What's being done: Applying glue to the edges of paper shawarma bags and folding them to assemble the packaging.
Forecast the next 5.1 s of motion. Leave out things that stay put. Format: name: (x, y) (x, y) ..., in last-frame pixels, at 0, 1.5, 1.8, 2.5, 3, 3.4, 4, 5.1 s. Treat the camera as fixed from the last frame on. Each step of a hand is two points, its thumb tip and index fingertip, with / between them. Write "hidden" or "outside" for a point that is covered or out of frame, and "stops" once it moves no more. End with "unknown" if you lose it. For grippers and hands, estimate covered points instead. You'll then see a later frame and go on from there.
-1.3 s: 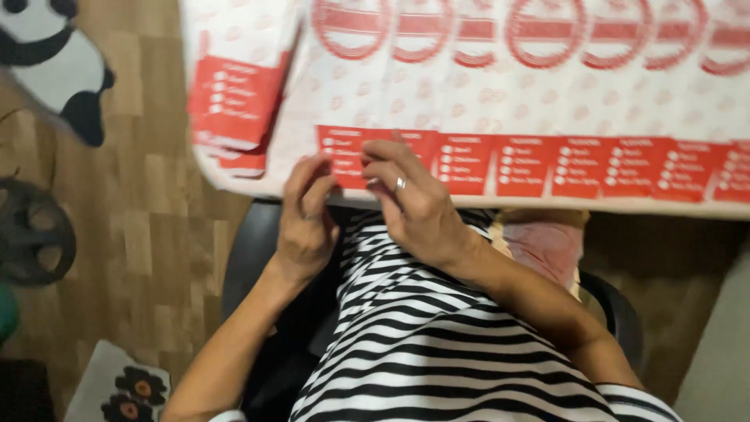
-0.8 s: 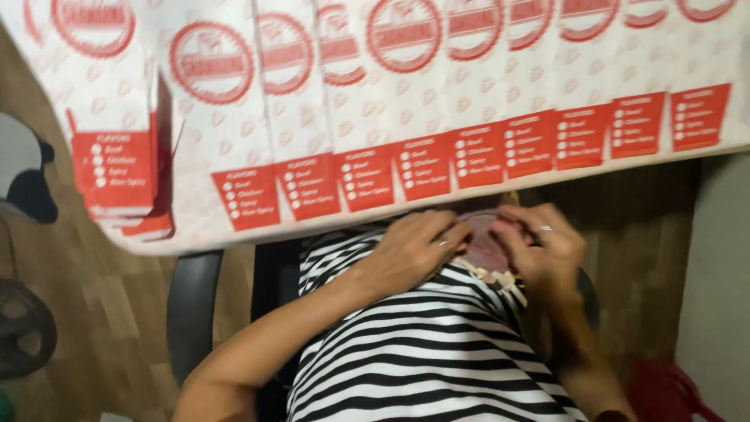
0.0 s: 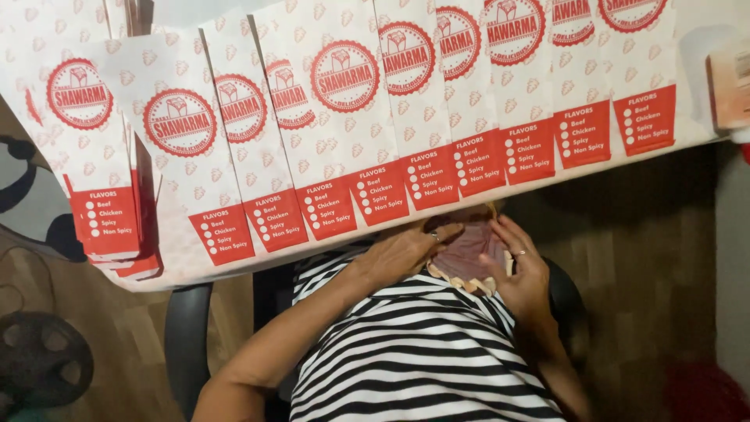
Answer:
bunch of folded shawarma bags: (410, 105) (410, 105) (410, 105) (431, 83) (409, 97) (416, 91) (420, 103) (390, 67)
left hand: (443, 257)/(442, 247) (423, 248)/(424, 246) (400, 266)/(375, 270) (183, 174)/(158, 182) (239, 138)/(176, 128) (293, 126)/(241, 116) (374, 129)/(318, 103) (292, 92)/(315, 83)
right hand: (482, 254)/(492, 223) (492, 253)/(496, 252) (529, 218)/(523, 232) (634, 45)/(623, 73) (603, 75)/(623, 61) (532, 88)/(563, 64) (427, 117)/(443, 78) (400, 110)/(402, 112)

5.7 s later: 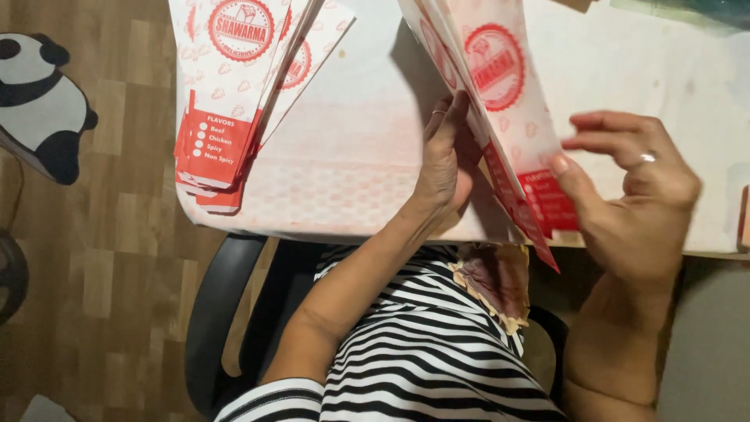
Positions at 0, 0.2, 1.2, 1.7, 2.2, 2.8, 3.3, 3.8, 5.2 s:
bunch of folded shawarma bags: (498, 105) (485, 108) (486, 96) (488, 102) (482, 100) (493, 118) (501, 158) (515, 153) (525, 159)
left hand: (462, 99)/(466, 97) (460, 99)/(457, 93) (473, 107)/(459, 85) (472, 111)/(460, 84) (468, 113)/(460, 92) (434, 121)/(415, 86) (442, 149)/(430, 101) (456, 154)/(444, 89) (479, 151)/(462, 92)
right hand: (553, 155)/(569, 135) (560, 168)/(584, 117) (552, 197)/(577, 176) (548, 187)/(563, 181) (543, 186)/(551, 182) (591, 189)/(592, 163) (589, 181)/(596, 175) (608, 191)/(639, 174) (651, 189)/(646, 188)

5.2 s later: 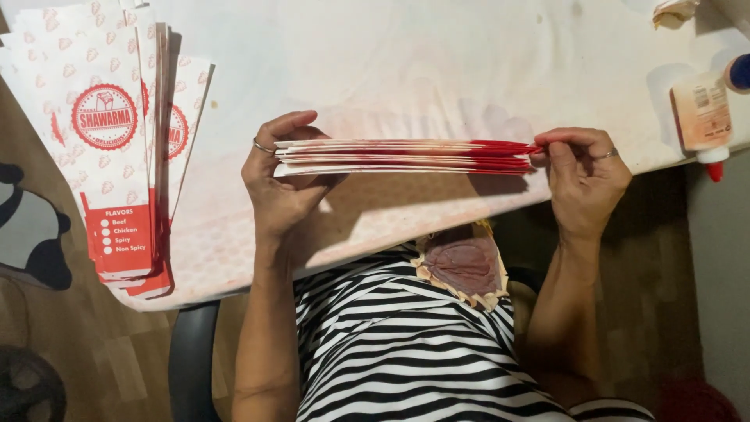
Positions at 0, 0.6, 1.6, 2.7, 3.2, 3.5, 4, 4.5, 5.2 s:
bunch of folded shawarma bags: (404, 156) (406, 155) (406, 156) (403, 153) (405, 160) (405, 159) (404, 154) (404, 152) (498, 220)
left hand: (351, 166)/(309, 116) (351, 168)/(311, 115) (353, 165)/(313, 114) (349, 160)/(315, 116) (353, 160)/(317, 117) (357, 165)/(319, 117) (354, 164)/(319, 120) (350, 158)/(327, 127) (500, 342)/(461, 228)
right hand: (553, 137)/(548, 136) (532, 148)/(555, 138) (538, 141)/(541, 130) (545, 145)/(537, 131) (493, 176)/(524, 137) (516, 175)/(532, 167) (525, 165)/(532, 160) (499, 175)/(529, 126) (598, 219)/(649, 206)

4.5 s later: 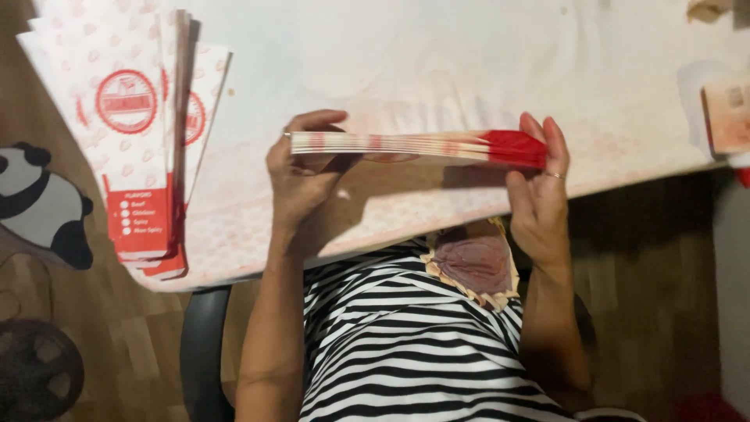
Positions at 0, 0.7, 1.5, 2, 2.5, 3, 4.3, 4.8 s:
bunch of folded shawarma bags: (416, 147) (512, 216) (423, 265) (488, 135) (492, 134) (515, 76) hidden outside
stack of unfolded shawarma bags: (131, 131) (131, 131) (131, 131) (131, 131) (131, 131) (131, 131) (132, 127) (157, 128)
left hand: (362, 150)/(340, 119) (505, 337)/(470, 219) (481, 195)/(500, 173) (493, 97)/(489, 90) (533, 75)/(534, 68) (376, 97)/(388, 49) (189, 157)/(80, 122) (280, 152)/(216, 115)
right hand: (513, 173)/(546, 123) (614, 220)/(669, 208) (528, 221)/(526, 205) (565, 133)/(553, 79) (585, 201)/(556, 79) (675, 72)/(704, 50) outside (383, 24)/outside

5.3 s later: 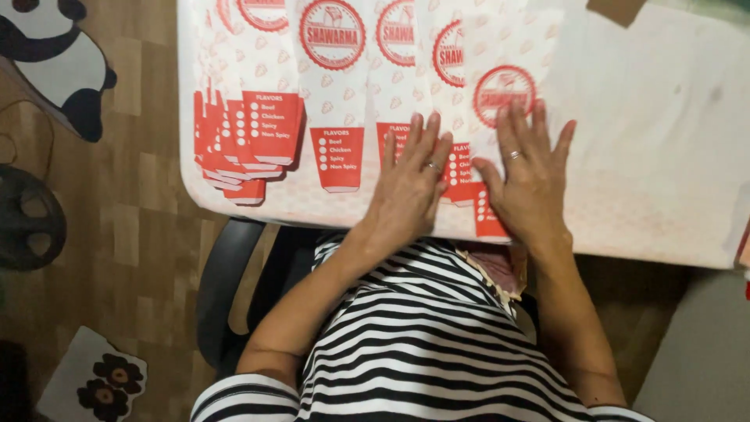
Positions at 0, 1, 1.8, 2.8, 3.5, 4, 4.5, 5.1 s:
red and white shawarma bag: (506, 111) (556, 135) (563, 138) (562, 140) (700, 164) (745, 172) stops
red and white shawarma bag: (451, 82) (480, 99) (480, 99) (480, 99) (489, 79) (593, 135) (608, 147) (616, 148)
left hand: (451, 180)/(451, 135) (524, 252)/(536, 236) (535, 245)/(530, 238) (519, 233)/(529, 231) (484, 181)/(477, 136) (563, 238)/(569, 184) (554, 250)/(559, 232) (561, 247)/(559, 236)
right hand: (473, 157)/(499, 111) (518, 246)/(522, 229) (537, 250)/(538, 242) (566, 217)/(581, 208) (691, 234)/(703, 233) (662, 222)/(683, 221) (552, 251)/(571, 230) (567, 248)/(570, 245)

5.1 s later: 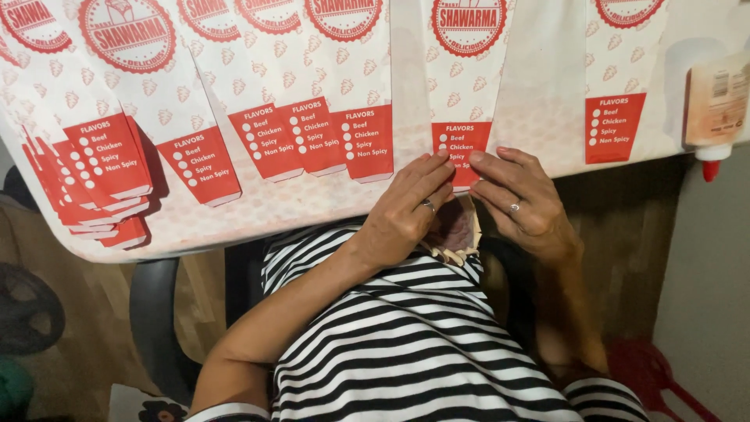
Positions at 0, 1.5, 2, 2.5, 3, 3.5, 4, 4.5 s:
red and white shawarma bag: (466, 61) (472, 58) (555, 57) stops
red and white shawarma bag: (352, 53) (352, 53) (350, 49) (425, 63) (432, 67) (433, 70) (436, 67) (487, 62)
left hand: (458, 193)/(453, 181) (446, 180)/(460, 148) (387, 134)/(367, 96) (445, 157)/(432, 118) (443, 202)/(441, 189) (441, 191)/(438, 188) (423, 189)/(438, 157) (375, 140)/(347, 96)
right hand: (469, 191)/(470, 187) (501, 146)/(501, 134) (574, 128)/(586, 124) (484, 142)/(492, 133) (450, 199)/(452, 186) (452, 187)/(462, 186) (459, 161)/(475, 149) (519, 146)/(532, 146)

